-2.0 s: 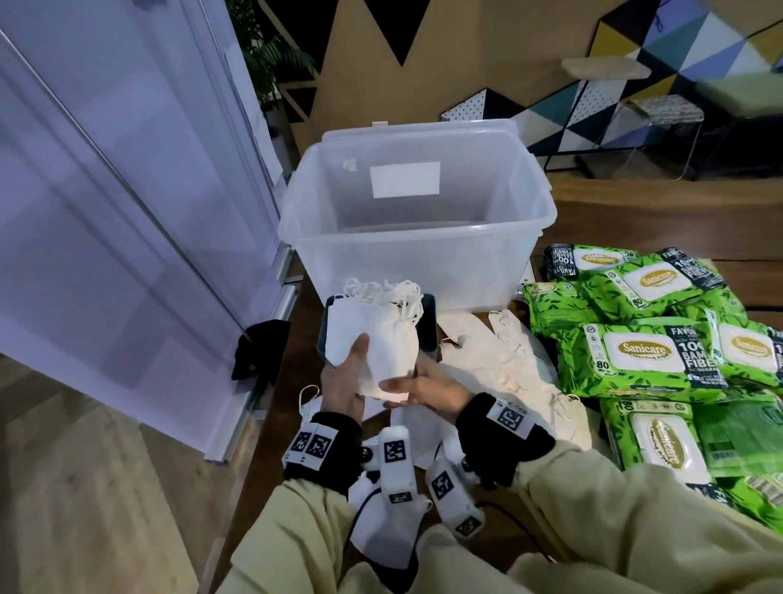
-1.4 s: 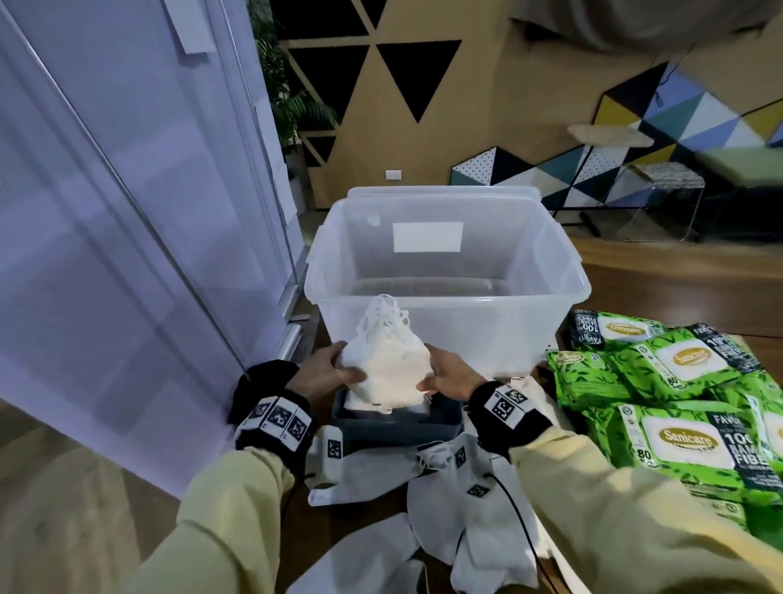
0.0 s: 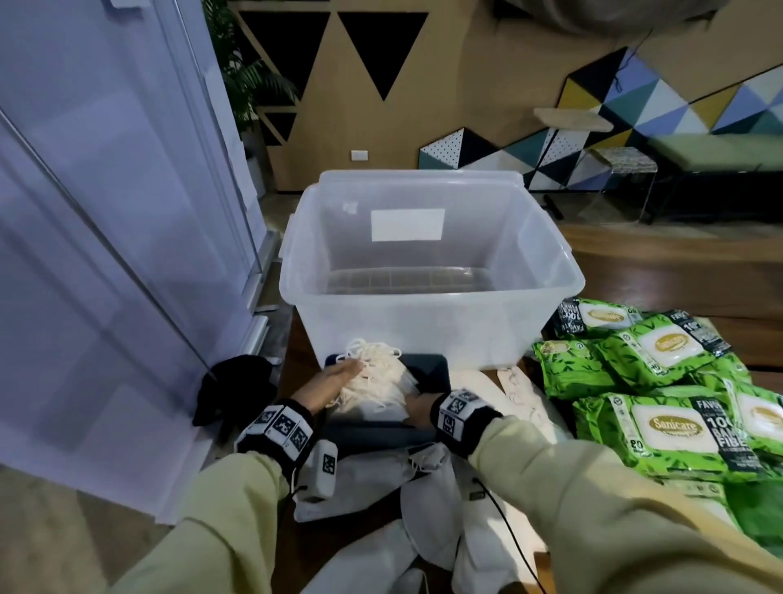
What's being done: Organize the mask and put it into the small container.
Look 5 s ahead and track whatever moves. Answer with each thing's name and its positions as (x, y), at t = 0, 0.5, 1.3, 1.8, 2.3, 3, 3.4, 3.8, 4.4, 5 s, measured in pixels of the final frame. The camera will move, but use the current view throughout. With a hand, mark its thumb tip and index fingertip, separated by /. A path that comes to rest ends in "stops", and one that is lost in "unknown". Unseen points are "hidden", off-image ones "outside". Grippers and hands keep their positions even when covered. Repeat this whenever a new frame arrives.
small stack of white folded masks: hidden hidden hidden hidden hidden (423, 509) (381, 533) (455, 530) (495, 541) (485, 525)
bunch of loose white masks: hidden hidden (612, 537) (649, 556) outside outside outside stops
white folded mask: hidden hidden hidden hidden hidden outside (602, 561) (596, 550) (534, 528) hidden
left hand: (366, 364)/(368, 365) (334, 439)/(348, 431) (535, 561)/(524, 475) (490, 566)/(503, 488) (564, 532)/(532, 474) (399, 520)/(395, 490) (347, 543)/(363, 530) (435, 545)/(422, 529) (461, 505)/(494, 509) (461, 505)/(463, 479)
right hand: (407, 409)/(411, 399) (427, 409)/(436, 407) outside/(589, 526) (621, 549)/(611, 501) (620, 509)/(618, 468) (511, 534)/(512, 514) (583, 574)/(605, 531) (588, 572)/(590, 545) (541, 556)/(525, 540) (516, 573)/(491, 567)

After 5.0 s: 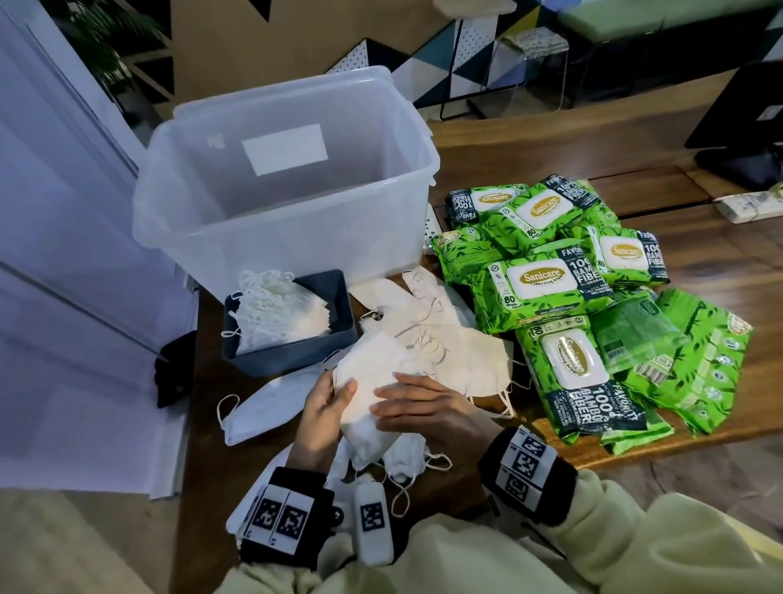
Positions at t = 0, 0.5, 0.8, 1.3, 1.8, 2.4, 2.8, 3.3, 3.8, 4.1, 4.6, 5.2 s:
small stack of white folded masks: (373, 392) (371, 402) (360, 408) (342, 411) (319, 410) (327, 400) (295, 395) (296, 393) (338, 390) (356, 404) (304, 403) (309, 403)
white folded mask: (471, 361) (471, 361) (471, 361) (471, 361) (436, 361) (465, 342) (407, 353) (411, 332) (390, 397) (364, 401) hidden hidden
white folded mask: hidden hidden hidden hidden hidden hidden hidden hidden hidden hidden (479, 359) (463, 363)
left hand: (352, 382)/(353, 362) (351, 393)/(348, 374) (329, 383)/(335, 384) (327, 399)/(329, 398) (302, 399)/(309, 395) (311, 394)/(313, 386) (279, 391)/(282, 386) (279, 388)/(281, 380) (335, 372)/(341, 356) (330, 365)/(349, 356) (286, 401)/(287, 406) (293, 405)/(300, 394)
right hand: (403, 420)/(377, 420) (379, 409)/(380, 348) (373, 410)/(374, 387) (403, 400)/(408, 396) (441, 334)/(453, 338) (480, 319)/(501, 310) (432, 327)/(433, 315) (446, 319)/(444, 301) (372, 354)/(354, 352) (340, 362)/(319, 336) (397, 344)/(391, 331) (479, 371)/(489, 375)

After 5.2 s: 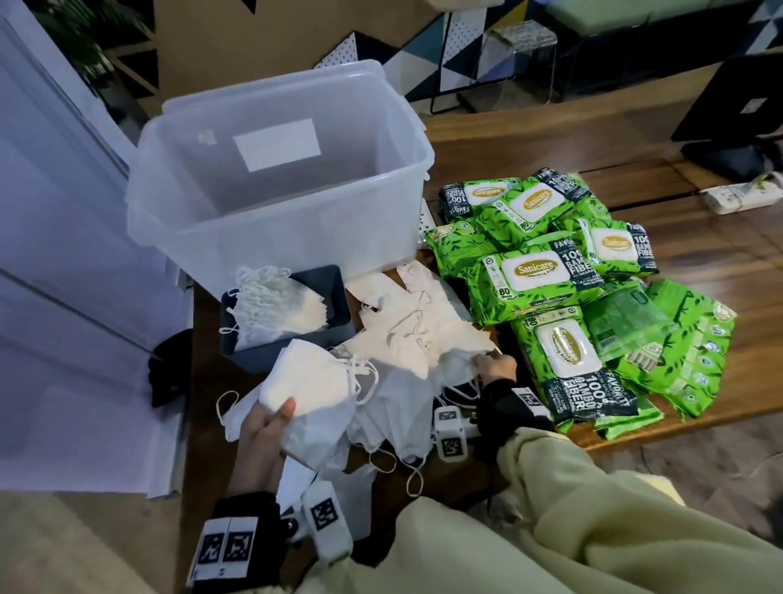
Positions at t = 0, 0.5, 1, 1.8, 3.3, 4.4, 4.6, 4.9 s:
small stack of white folded masks: (310, 397) (309, 389) (334, 387) (349, 397) (311, 388) (340, 369) (349, 368) (344, 360)
white folded mask: (459, 355) (471, 353) (444, 409) (362, 388) hidden hidden hidden hidden
white folded mask: hidden hidden hidden hidden (432, 332) (428, 289) (363, 340) (348, 343)
left hand: (293, 400)/(300, 388) (292, 392)/(296, 380) (314, 385)/(271, 351) (346, 384)/(334, 360) (295, 392)/(300, 366) (323, 374)/(329, 345) (328, 361)/(332, 338) (318, 362)/(299, 341)
right hand: (475, 362)/(484, 366) (490, 327)/(515, 316) (474, 395)/(478, 357) (390, 403)/(372, 395) (438, 344)/(469, 333) (453, 298)/(445, 291) (371, 370)/(355, 362) (340, 396)/(328, 394)

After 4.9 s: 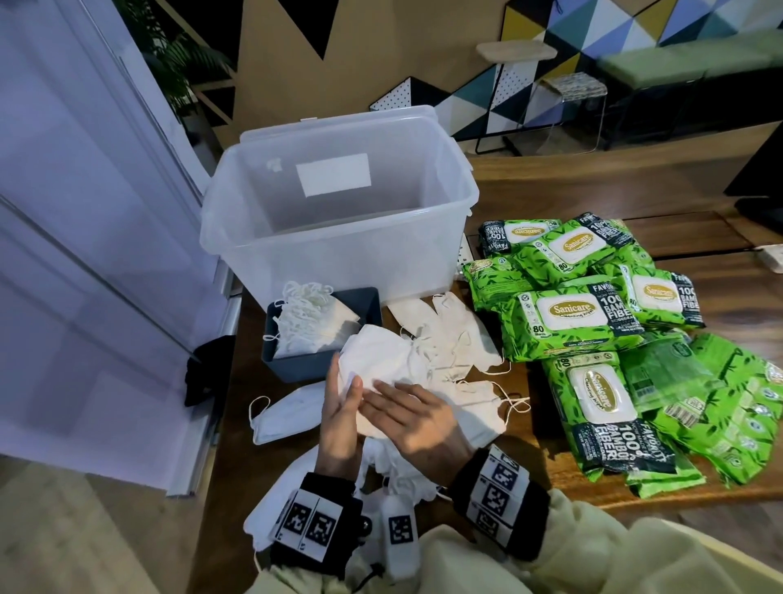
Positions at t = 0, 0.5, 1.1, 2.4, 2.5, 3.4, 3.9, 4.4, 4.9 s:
small stack of white folded masks: (377, 377) (363, 375) (368, 372) (357, 395) (347, 394) (341, 404) (245, 408) (253, 410) (247, 427)
bunch of loose white masks: (407, 472) (407, 472) (407, 472) (407, 472) (407, 472) (407, 472) (424, 413) (414, 413) (408, 415)
left hand: (352, 376)/(336, 354) (341, 377)/(338, 361) (347, 375)/(339, 359) (337, 393)/(328, 372) (330, 391)/(322, 372) (323, 400)/(310, 388) (229, 396)/(225, 393) (238, 401)/(232, 395) (230, 417)/(222, 406)
right hand: (371, 410)/(358, 408) (388, 389)/(384, 408) (395, 359)/(387, 358) (396, 373)/(405, 343) (402, 370)/(414, 340) (388, 395)/(396, 371) (494, 388)/(496, 379) (423, 417)/(443, 357) (464, 343)/(470, 325)

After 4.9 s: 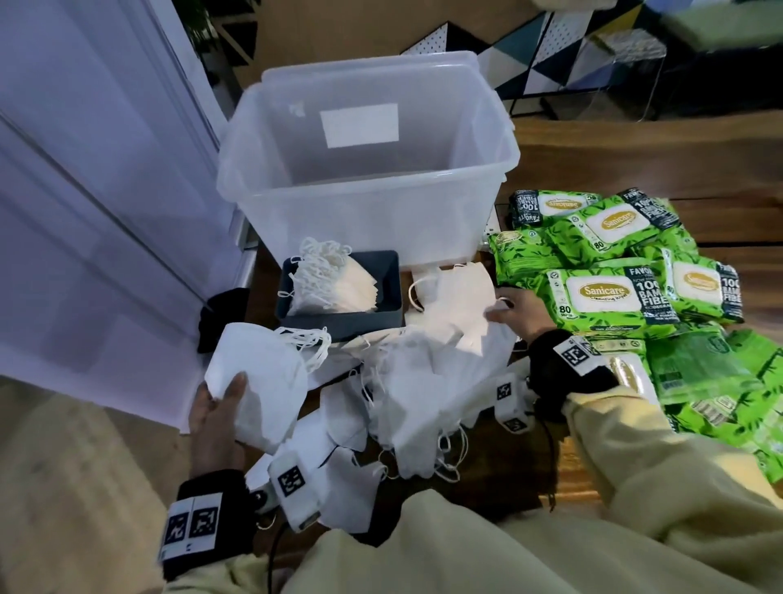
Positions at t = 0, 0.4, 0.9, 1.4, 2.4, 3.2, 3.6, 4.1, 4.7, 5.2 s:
small stack of white folded masks: (258, 382) (274, 377) (262, 390) (270, 390) (252, 391) (232, 392) (240, 392) (247, 384) (284, 374) (311, 373)
bunch of loose white masks: (422, 386) (422, 399) (429, 385) (425, 386) (461, 406) (430, 390) (421, 414) stops
white folded mask: hidden hidden hidden hidden hidden hidden hidden hidden (456, 284) (443, 306)
left hand: (241, 371)/(234, 359) (259, 364)/(253, 352) (245, 379)/(240, 369) (253, 380)/(249, 370) (233, 380)/(227, 370) (208, 377)/(201, 367) (217, 382)/(213, 374) (232, 376)/(229, 370) (266, 361)/(259, 348) (296, 360)/(289, 346)
right hand: (484, 317)/(491, 299) (418, 404)/(400, 346) (425, 357)/(417, 331) (423, 391)/(401, 371) (438, 328)/(429, 315) (382, 450)/(367, 410) (462, 352)/(465, 299) (437, 385)/(442, 364) (442, 334)/(435, 310) (459, 307)/(445, 280)

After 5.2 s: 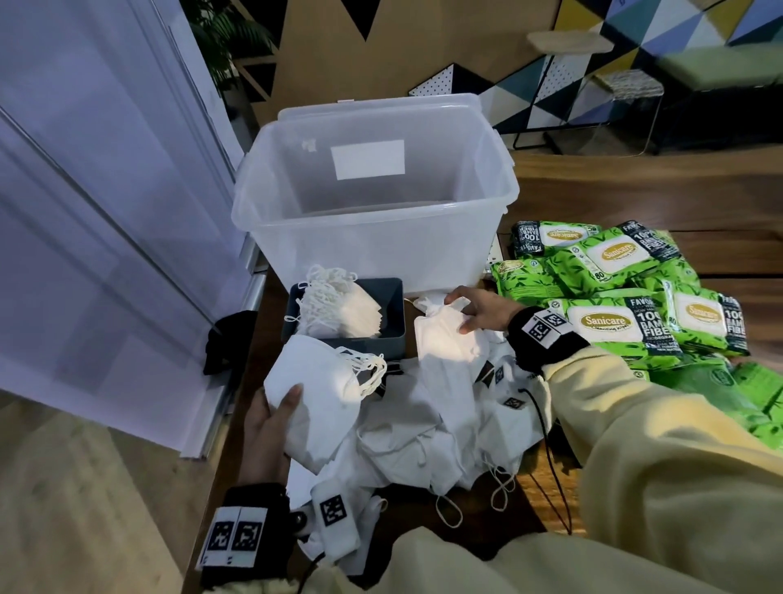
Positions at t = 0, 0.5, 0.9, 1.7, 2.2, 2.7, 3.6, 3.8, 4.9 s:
small stack of white folded masks: (314, 398) (331, 399) (350, 379) (341, 401) (347, 369) (333, 350) (249, 388) (270, 392) (348, 398)
white folded mask: (447, 333) (464, 342) (411, 360) hidden hidden hidden hidden hidden hidden
white folded mask: hidden hidden hidden hidden hidden hidden (403, 404) (429, 392) (353, 389)
left hand: (300, 385)/(294, 370) (317, 388)/(311, 377) (348, 384)/(339, 377) (337, 386)/(308, 377) (342, 359)/(330, 334) (322, 340)/(308, 320) (236, 380)/(230, 370) (259, 381)/(250, 373) (299, 383)/(321, 390)
right hand: (462, 334)/(448, 308) (466, 339)/(469, 276) (432, 371)/(426, 320) (407, 380)/(414, 343) (376, 373)/(379, 299) (378, 350)/(376, 324) (426, 407)/(423, 415) (461, 361)/(472, 379) (367, 438)/(343, 419)

